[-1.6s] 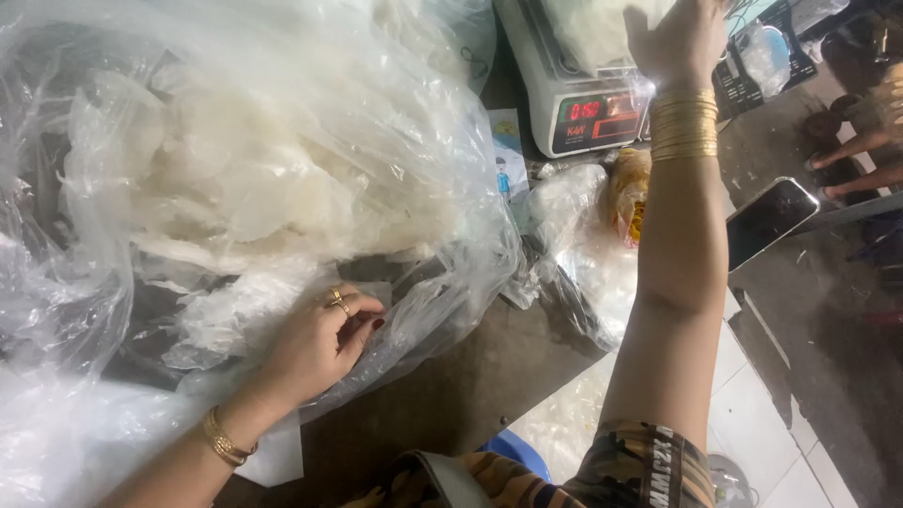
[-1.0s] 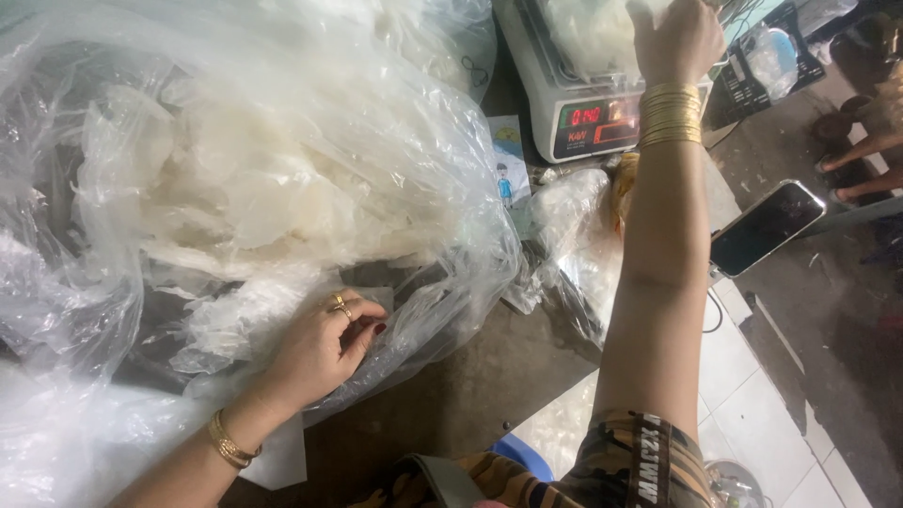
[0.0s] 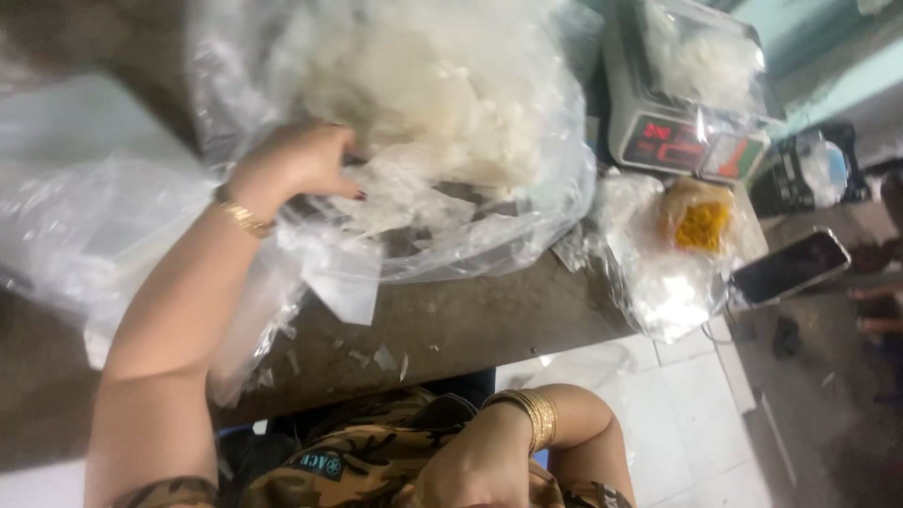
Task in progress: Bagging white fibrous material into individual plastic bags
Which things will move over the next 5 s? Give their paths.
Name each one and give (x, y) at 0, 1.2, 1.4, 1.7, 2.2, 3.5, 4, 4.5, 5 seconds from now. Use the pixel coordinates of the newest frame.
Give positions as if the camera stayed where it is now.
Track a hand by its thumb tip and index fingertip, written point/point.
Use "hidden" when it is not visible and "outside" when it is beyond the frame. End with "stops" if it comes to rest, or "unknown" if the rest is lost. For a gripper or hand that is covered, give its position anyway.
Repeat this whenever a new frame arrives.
clump of thin white sheets: (388, 190) (410, 195) (427, 170) (407, 153) (447, 148) (361, 104) (399, 188) (375, 156) (381, 204)
small translucent white sheet: hidden hidden hidden hidden hidden (570, 102) (490, 145) (504, 137) (789, 93)
left hand: (362, 202)/(348, 162) (436, 174)/(444, 143) (430, 161)/(428, 91) (408, 139)/(399, 76) (427, 165)/(429, 169) (327, 105)/(329, 94) (399, 151)/(383, 171) (383, 112)/(366, 136) (384, 176)/(379, 183)
right hand: outside (418, 207)/(435, 185) (452, 178)/(447, 179) (435, 195)/(430, 201) (432, 194)/(447, 185) (568, 126)/(560, 130) (462, 179)/(467, 172) (502, 153)/(503, 161) (778, 76)/(765, 92)

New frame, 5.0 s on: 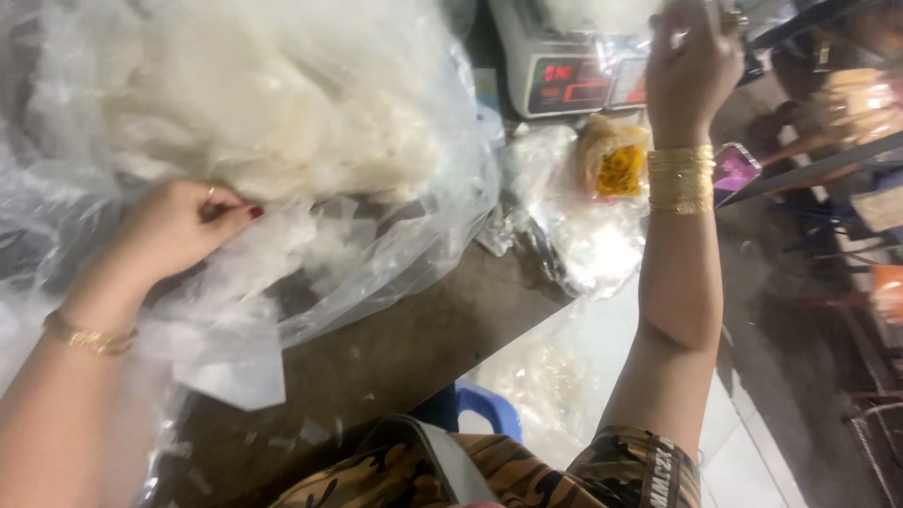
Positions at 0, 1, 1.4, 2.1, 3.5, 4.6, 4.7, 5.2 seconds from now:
small clear plastic bag: hidden hidden hidden hidden (50, 444) (217, 341) (244, 325) (283, 235)
clump of thin white sheets: (261, 247) (263, 245) (257, 258) (257, 259) (295, 247) stops
left hand: (250, 219)/(249, 226) (257, 215)/(255, 229) (241, 189)/(242, 207) (78, 130)/(55, 94) (75, 431)/(31, 441) (328, 385)/(342, 358) (345, 378)/(345, 349) (184, 351)/(183, 350)
right hand: (670, 3)/(659, 23) (586, 2)/(561, 7) (306, 264)/(287, 208) (313, 261)/(306, 225) (311, 217)/(309, 199) (330, 318)/(283, 332) (312, 317)/(295, 314) (343, 182)/(332, 187)

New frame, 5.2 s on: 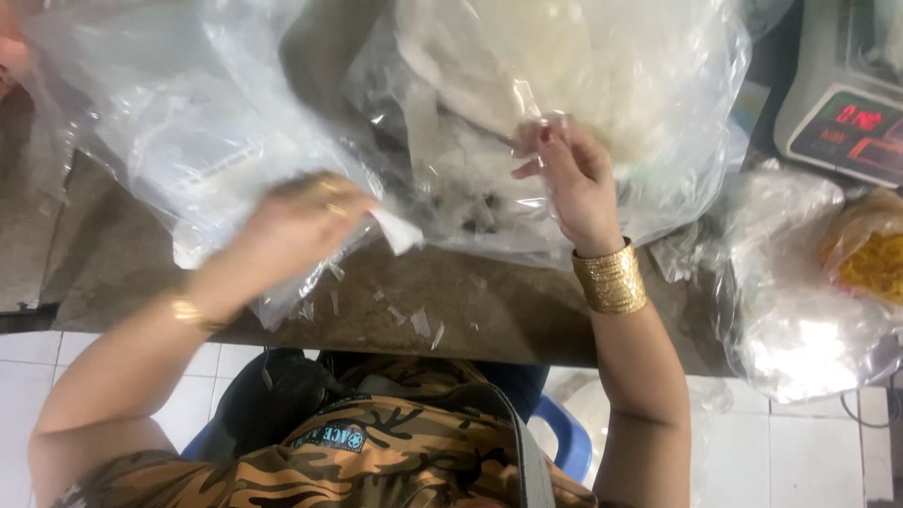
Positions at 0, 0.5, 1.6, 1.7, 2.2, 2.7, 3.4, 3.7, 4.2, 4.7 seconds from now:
small clear plastic bag: (473, 155) (484, 195) (444, 282) (438, 280) (385, 308) (381, 282) (407, 279) (399, 290) (404, 300) (399, 285)
clump of thin white sheets: (473, 176) (473, 176) (473, 176) (473, 176) (473, 176) (489, 156) (503, 153) (505, 164) (492, 169) (495, 133)
left hand: (361, 209)/(361, 208) outside (452, 212)/(449, 211) (451, 218)/(432, 227) (450, 267)/(458, 273) (457, 174)/(454, 196) (464, 166)/(461, 194) (456, 217)/(459, 210) (446, 251)/(457, 235) (427, 199)/(441, 204)
right hand: (547, 131)/(534, 132) (541, 180)/(529, 167) (502, 213)/(509, 215) (513, 236)/(526, 239) (517, 160)/(518, 146) (528, 167)/(534, 146) (535, 170)/(553, 120) (550, 167)/(529, 148) (530, 213)/(529, 169) (575, 163)/(574, 171)

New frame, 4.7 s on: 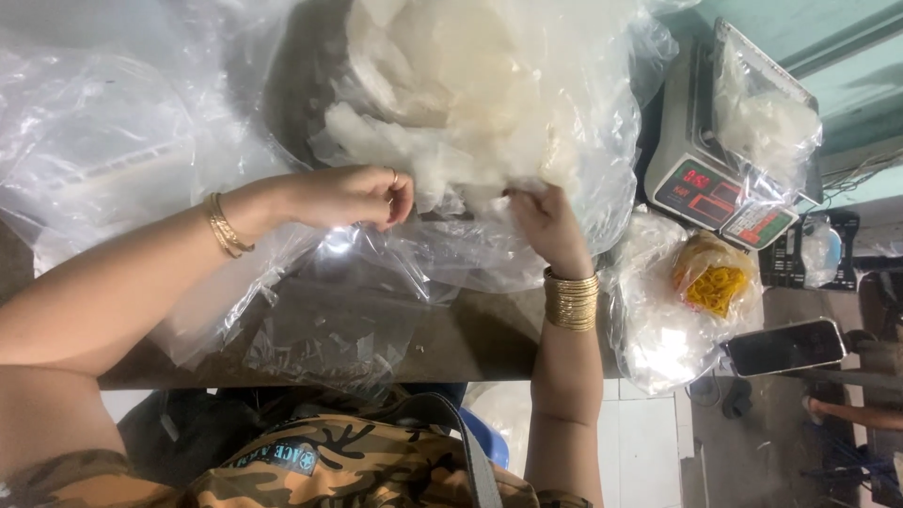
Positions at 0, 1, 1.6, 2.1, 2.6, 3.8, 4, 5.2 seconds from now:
small clear plastic bag: (346, 310) (345, 322) (338, 330) (334, 322) (360, 293) (373, 283) (369, 290) (384, 309)
clump of thin white sheets: (437, 158) (422, 173) (422, 121) (451, 177) (490, 177) (473, 169) (458, 172) (439, 217)
left hand: (380, 221)/(393, 226) (399, 242)/(410, 238) (407, 244)/(412, 244) (420, 224)/(403, 220) (393, 206)/(389, 208) (427, 180)/(431, 139) (407, 200)/(418, 182) (435, 222)/(433, 213)
right hand: (511, 195)/(508, 201) (440, 160)/(472, 175) (433, 151)/(456, 171) (478, 181)/(482, 207) (535, 164)/(522, 177) (468, 180)/(450, 184) (474, 183)/(457, 184) (446, 232)/(447, 234)

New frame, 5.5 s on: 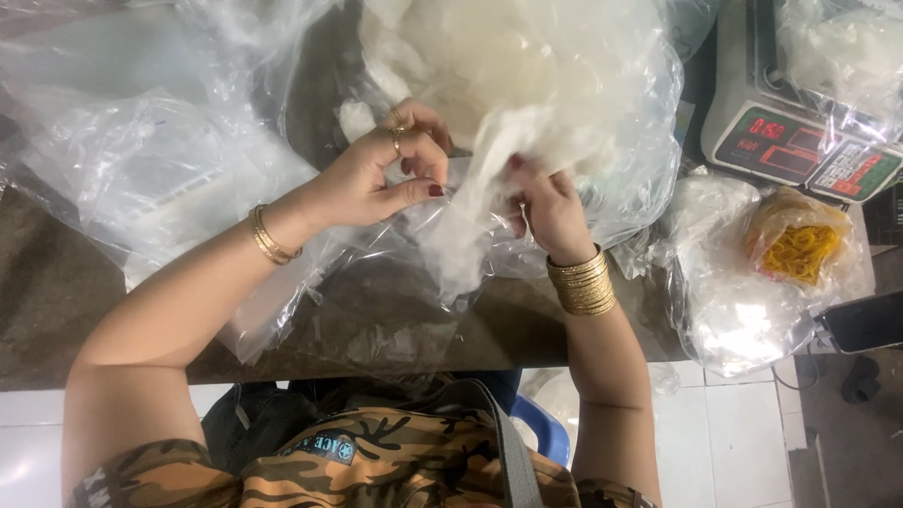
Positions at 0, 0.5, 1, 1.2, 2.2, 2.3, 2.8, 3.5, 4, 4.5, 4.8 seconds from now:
small clear plastic bag: (423, 282) (414, 291) (404, 302) (407, 301) (367, 247) (333, 219) (325, 266) (346, 280) (347, 291) stops
clump of thin white sheets: (473, 205) (427, 277) (407, 308) (408, 304) (353, 266) (307, 258) (314, 274) (342, 285) (343, 293) stops
clump of thin white sheets: hidden hidden hidden hidden hidden hidden (473, 117) (461, 151) (446, 138) (452, 146) (466, 158)
left hand: (444, 192)/(442, 185) (451, 201)/(451, 194) (449, 218)/(449, 211) (446, 209)/(445, 200) (391, 243)/(379, 232) (338, 240)/(323, 231) (445, 172)/(418, 178) (446, 152)/(437, 169) (457, 189)/(419, 187) (428, 154)/(420, 175) (438, 163)/(439, 181)
right hand: (518, 174)/(507, 179) (469, 211)/(470, 202) (493, 204)/(491, 159) (453, 211)/(467, 169) (485, 146)/(462, 142) (459, 149)/(461, 137) (474, 174)/(476, 165) (463, 198)/(462, 201) (461, 203)/(452, 174) (466, 192)/(459, 175) (504, 182)/(495, 182)

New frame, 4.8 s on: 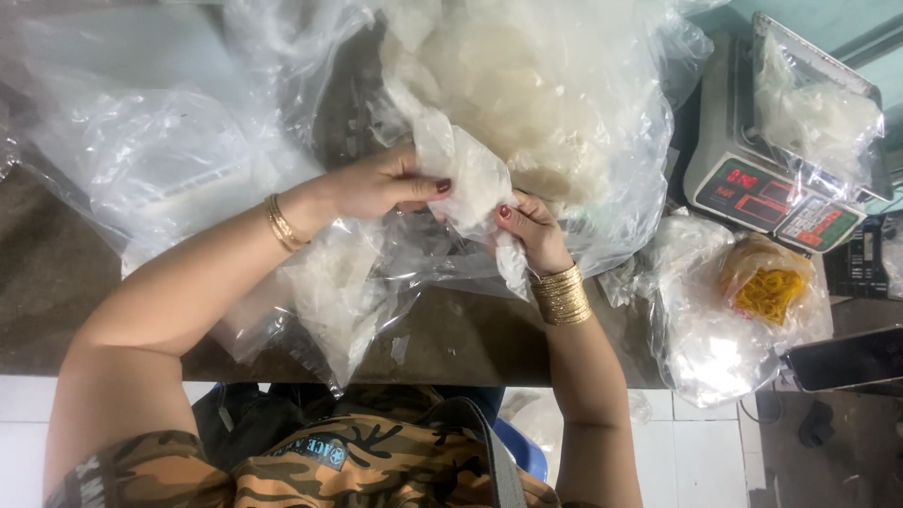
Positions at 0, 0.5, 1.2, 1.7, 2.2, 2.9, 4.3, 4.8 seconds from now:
clump of thin white sheets: (468, 183) (451, 148) (456, 165) (453, 208) (454, 198) (446, 224) (421, 139) (465, 162)
left hand: (444, 185)/(444, 203) (440, 176)/(436, 202) (451, 232)/(448, 202) (445, 198)/(440, 209) (445, 194)/(445, 199) (434, 228)/(430, 211) (413, 171)/(408, 184) (461, 197)/(445, 197)
right hand: (500, 209)/(492, 208) (454, 197)/(470, 162) (463, 209)/(456, 190) (484, 194)/(482, 203) (471, 211)/(488, 188) (508, 191)/(511, 187) (584, 167)/(579, 169) (478, 200)/(482, 193)

